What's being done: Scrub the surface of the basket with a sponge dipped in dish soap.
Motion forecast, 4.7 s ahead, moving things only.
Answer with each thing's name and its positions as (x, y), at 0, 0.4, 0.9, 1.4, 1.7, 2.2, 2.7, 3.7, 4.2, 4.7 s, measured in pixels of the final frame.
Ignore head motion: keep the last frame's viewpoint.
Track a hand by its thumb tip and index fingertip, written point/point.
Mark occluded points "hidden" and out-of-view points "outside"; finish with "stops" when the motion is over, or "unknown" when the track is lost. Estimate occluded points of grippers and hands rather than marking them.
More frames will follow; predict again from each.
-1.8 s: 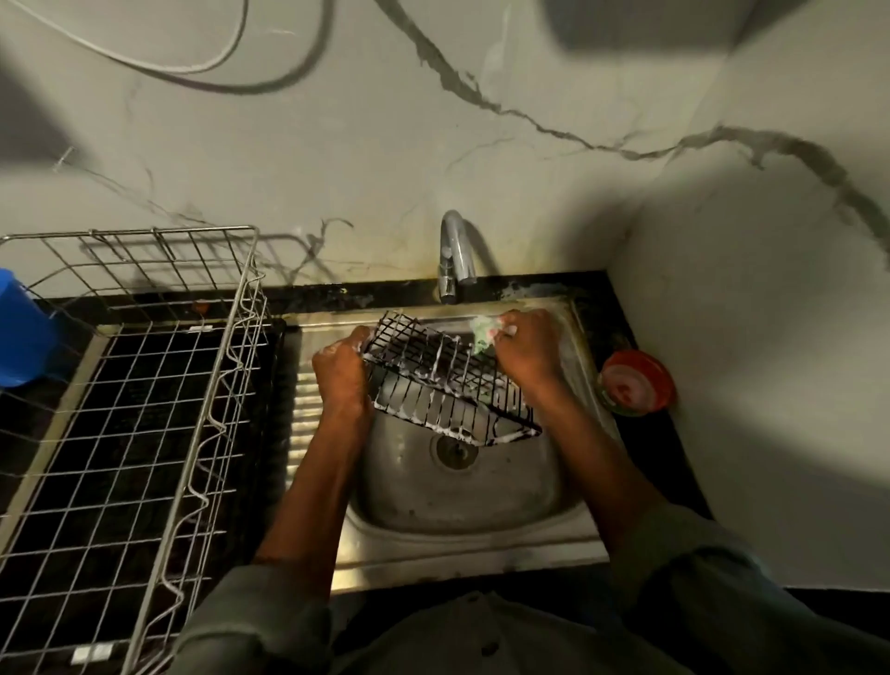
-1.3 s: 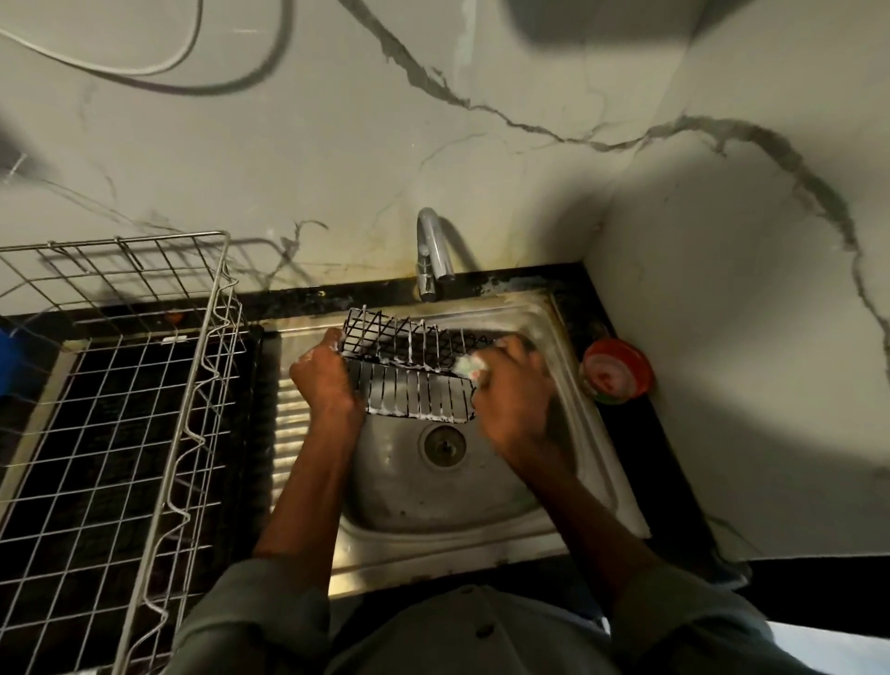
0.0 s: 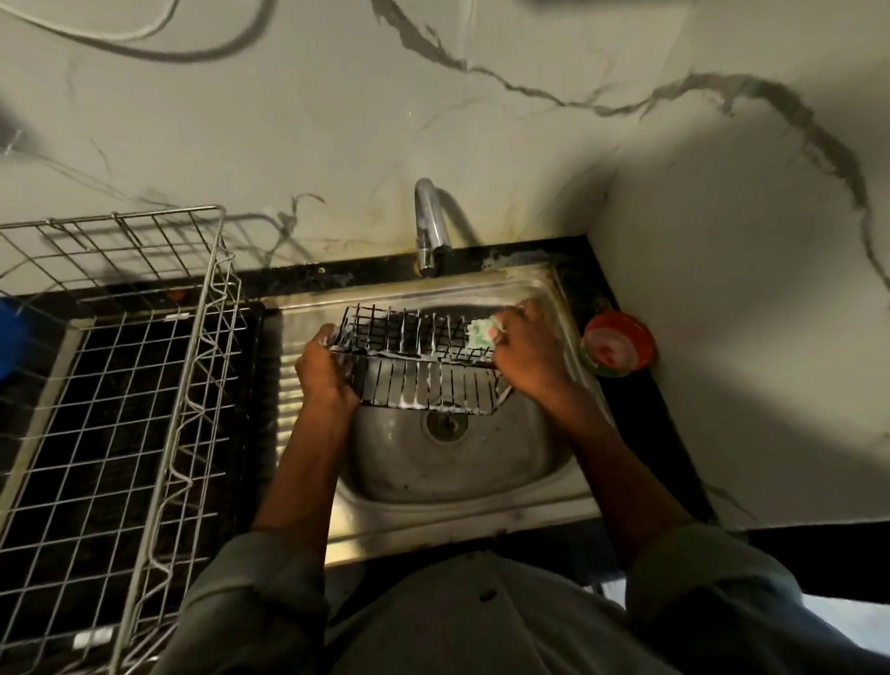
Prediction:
black wire basket: (421, 358) (425, 361) (435, 354) (427, 347) (408, 369) (433, 370) (420, 339) (424, 366) (401, 363) (402, 364)
green soapy sponge: (483, 333) (486, 316) (487, 314) (486, 332) (468, 353) (458, 348) (440, 364) (427, 345) (445, 360) (433, 380)
left hand: (343, 332)/(347, 337) (319, 318)/(337, 317) (407, 316)/(435, 311) (376, 329)/(427, 317) (409, 315)/(443, 322) (374, 326)/(431, 320) (364, 302)/(428, 303) (353, 310)/(421, 321) (338, 329)/(390, 316) (332, 328)/(372, 329)
right hand: (495, 342)/(491, 331) (497, 337)/(484, 314) (493, 331)/(477, 321) (498, 344)/(495, 322) (478, 363)/(469, 348) (468, 359)/(459, 336) (460, 375)/(443, 350) (439, 346)/(423, 327) (455, 382)/(448, 355) (445, 394)/(432, 379)

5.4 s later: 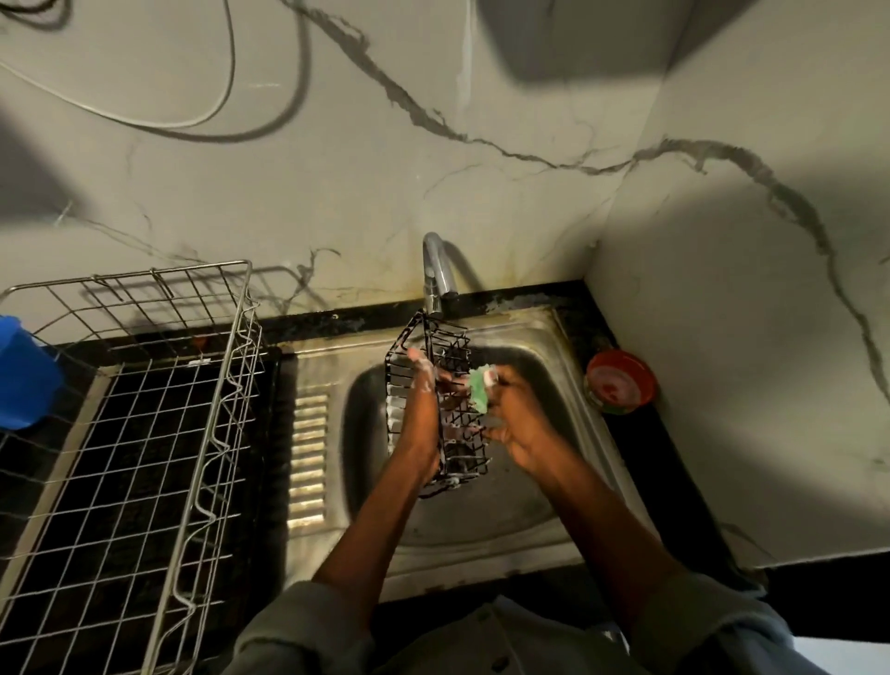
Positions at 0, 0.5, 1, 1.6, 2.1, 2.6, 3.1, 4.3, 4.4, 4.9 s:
black wire basket: (438, 404) (456, 389) (450, 431) (467, 423) (482, 430) (475, 432) (465, 407) (435, 392) stops
green soapy sponge: (481, 387) (476, 374) (495, 389) (537, 347) (444, 335) (396, 378) (421, 414) (495, 416) (503, 419) (493, 373)
left hand: (412, 352)/(459, 368) (439, 341)/(457, 378) (377, 358)/(401, 378) (365, 359)/(417, 380) (383, 346)/(433, 368) (383, 343)/(417, 358) (414, 352)/(407, 350) (370, 360)/(366, 344) (366, 366)/(361, 350) (372, 362)/(370, 360)
right hand: (489, 379)/(475, 374) (480, 366)/(470, 363) (502, 392)/(489, 373) (536, 343)/(534, 338) (444, 343)/(448, 330) (398, 381)/(389, 373) (425, 422)/(411, 416) (493, 458)/(483, 447) (519, 444)/(509, 429) (498, 376)/(486, 361)

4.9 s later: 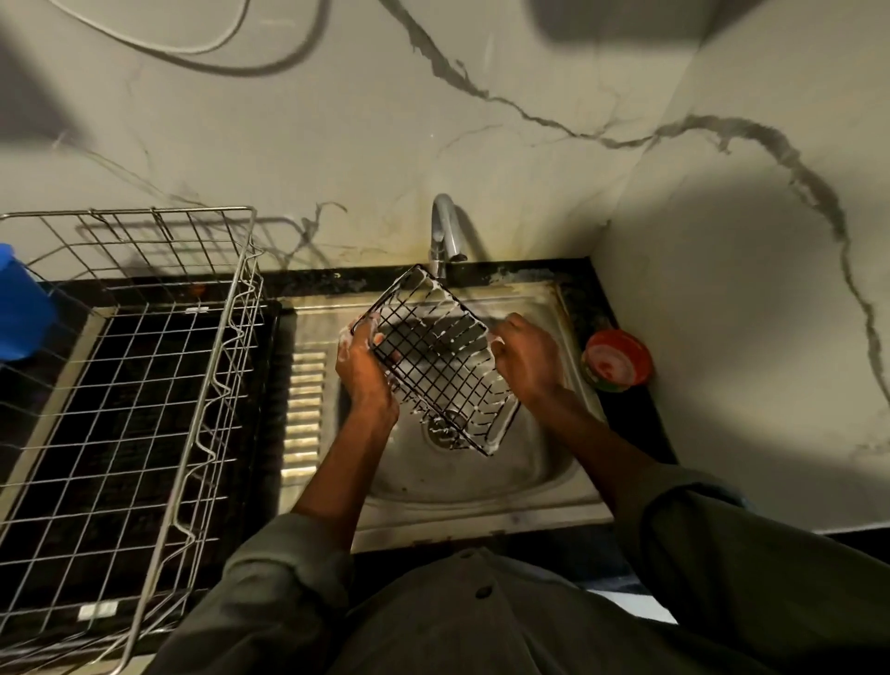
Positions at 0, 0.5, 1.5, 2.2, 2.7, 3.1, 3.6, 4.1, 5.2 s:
black wire basket: (438, 359) (480, 387) (490, 398) (474, 386) (457, 379) (452, 374) (436, 364) (445, 362) (435, 365)
green soapy sponge: (495, 341) (430, 332) (411, 357) (435, 388) (412, 399) (417, 405) (412, 431) (429, 423) (429, 440)
left hand: (376, 319)/(373, 319) (390, 323)/(414, 334) (397, 341)/(430, 350) (408, 331)/(416, 324) (372, 316)/(393, 321) (370, 313)/(383, 317) (357, 308)/(380, 304) (369, 303)/(383, 301) (372, 294)/(372, 292)
right hand: (500, 345)/(489, 329) (445, 336)/(445, 315) (424, 357)/(419, 354) (440, 397)/(436, 389) (420, 403)/(413, 393) (425, 404)/(423, 398) (429, 430)/(419, 421) (433, 426)/(430, 421) (431, 446)/(426, 439)

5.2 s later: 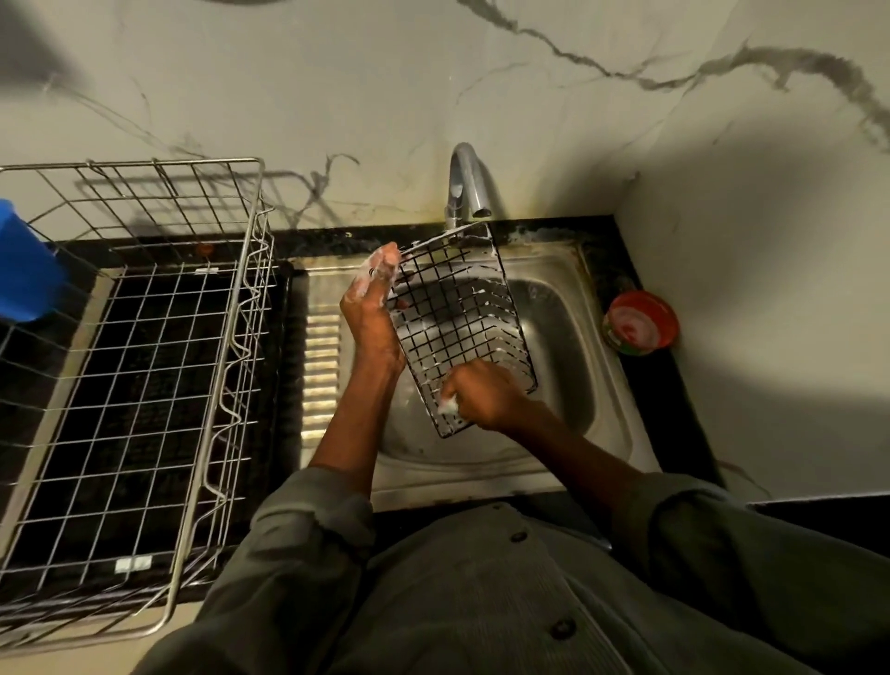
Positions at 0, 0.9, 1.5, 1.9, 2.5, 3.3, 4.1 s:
black wire basket: (459, 327) (457, 330) (494, 355) (499, 363) stops
green soapy sponge: (449, 404) (487, 362) (432, 300) (460, 299) (437, 336) (463, 314) (446, 345)
left hand: (395, 251)/(391, 251) (402, 259)/(392, 253) (410, 268)/(424, 285) (429, 275)/(437, 290) (439, 275)/(441, 288) (430, 274)/(440, 286) (439, 271)/(438, 291)
right hand: (452, 409)/(446, 402) (489, 386)/(487, 375) (442, 310)/(434, 288) (467, 317)/(468, 298) (445, 345)/(435, 327) (467, 332)/(475, 296) (453, 354)/(441, 343)

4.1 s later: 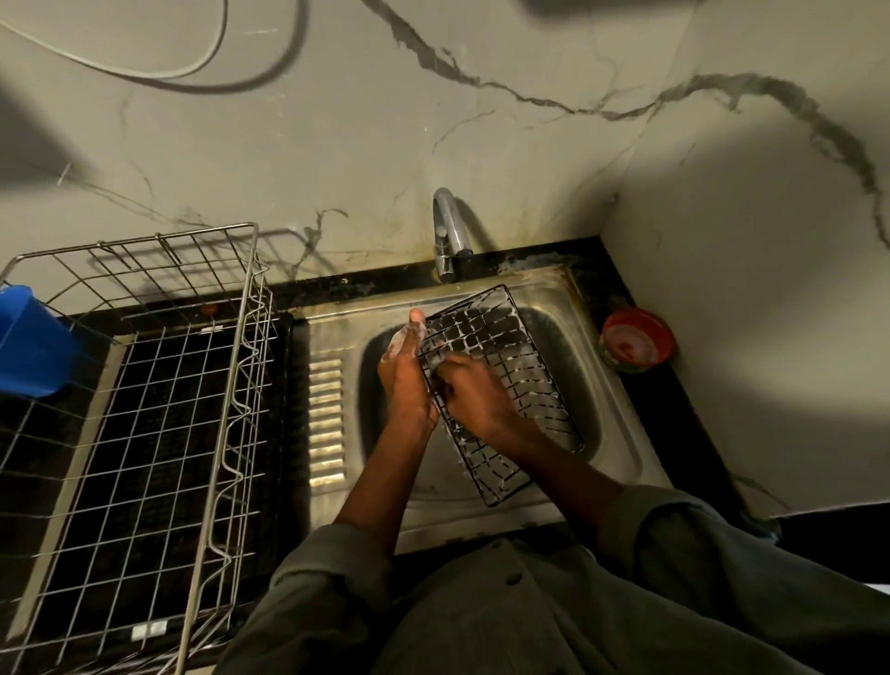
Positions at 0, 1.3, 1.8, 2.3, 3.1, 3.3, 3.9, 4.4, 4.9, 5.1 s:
black wire basket: (496, 394) (470, 380) (480, 384) (471, 372) (460, 373) (450, 382) (447, 382) (458, 377) (469, 379) (467, 384)
green soapy sponge: (442, 381) (465, 379) (440, 404) (462, 391) (447, 437) (478, 417) (455, 410) (435, 405) (444, 417) (485, 384)
left hand: (426, 313)/(430, 330) (382, 308)/(397, 322) (402, 309)/(414, 327) (385, 307)/(397, 320) (384, 311)/(388, 320) (383, 304)/(386, 320) (390, 306)/(378, 312) (375, 308)/(385, 322) (382, 308)/(400, 325) (376, 312)/(387, 329)
right hand: (450, 389)/(438, 379) (469, 391)/(464, 363) (445, 412)/(434, 405) (469, 401)/(468, 394) (453, 442)/(452, 443) (482, 420)/(485, 412) (512, 418)/(513, 404) (440, 415)/(426, 410) (449, 419)/(452, 424) (484, 402)/(487, 385)

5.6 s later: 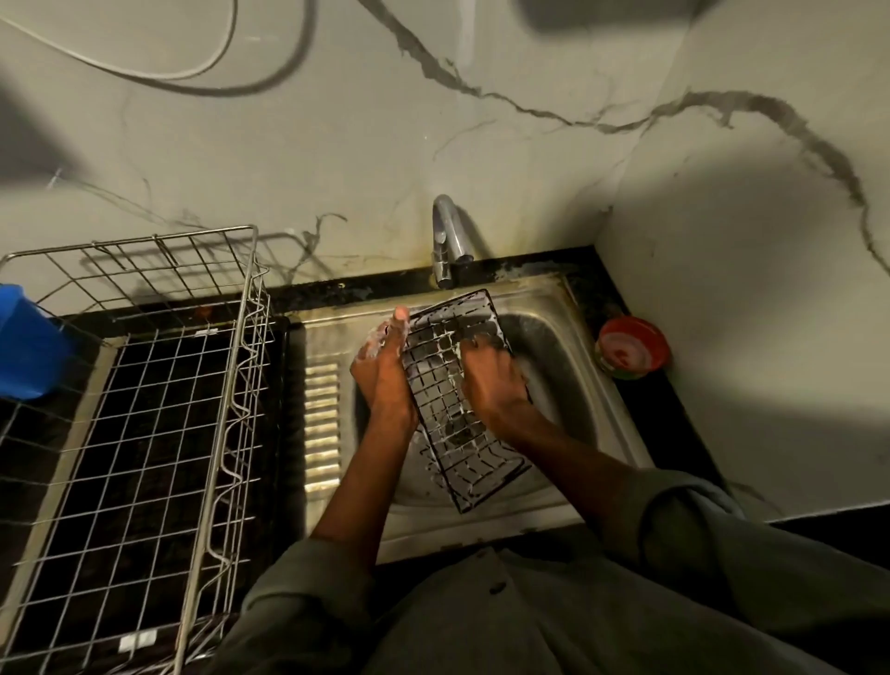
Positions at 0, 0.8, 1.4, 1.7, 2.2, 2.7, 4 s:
black wire basket: (466, 399) (468, 391) (476, 383) (482, 385) (456, 361) (455, 351) (523, 354)
green soapy sponge: (473, 396) (454, 410) (439, 331) (411, 356) (483, 357) (489, 357) (641, 342)
left hand: (401, 312)/(402, 321) (385, 320)/(393, 337) (387, 314)/(398, 328) (399, 312)/(411, 327) (378, 292)/(375, 311) (370, 284)/(368, 308) (456, 282)/(435, 303)
right hand: (472, 374)/(465, 350) (455, 420)/(450, 407) (445, 353)/(435, 325) (422, 373)/(406, 355) (479, 402)/(476, 374) (485, 392)/(484, 370) (641, 347)/(645, 332)

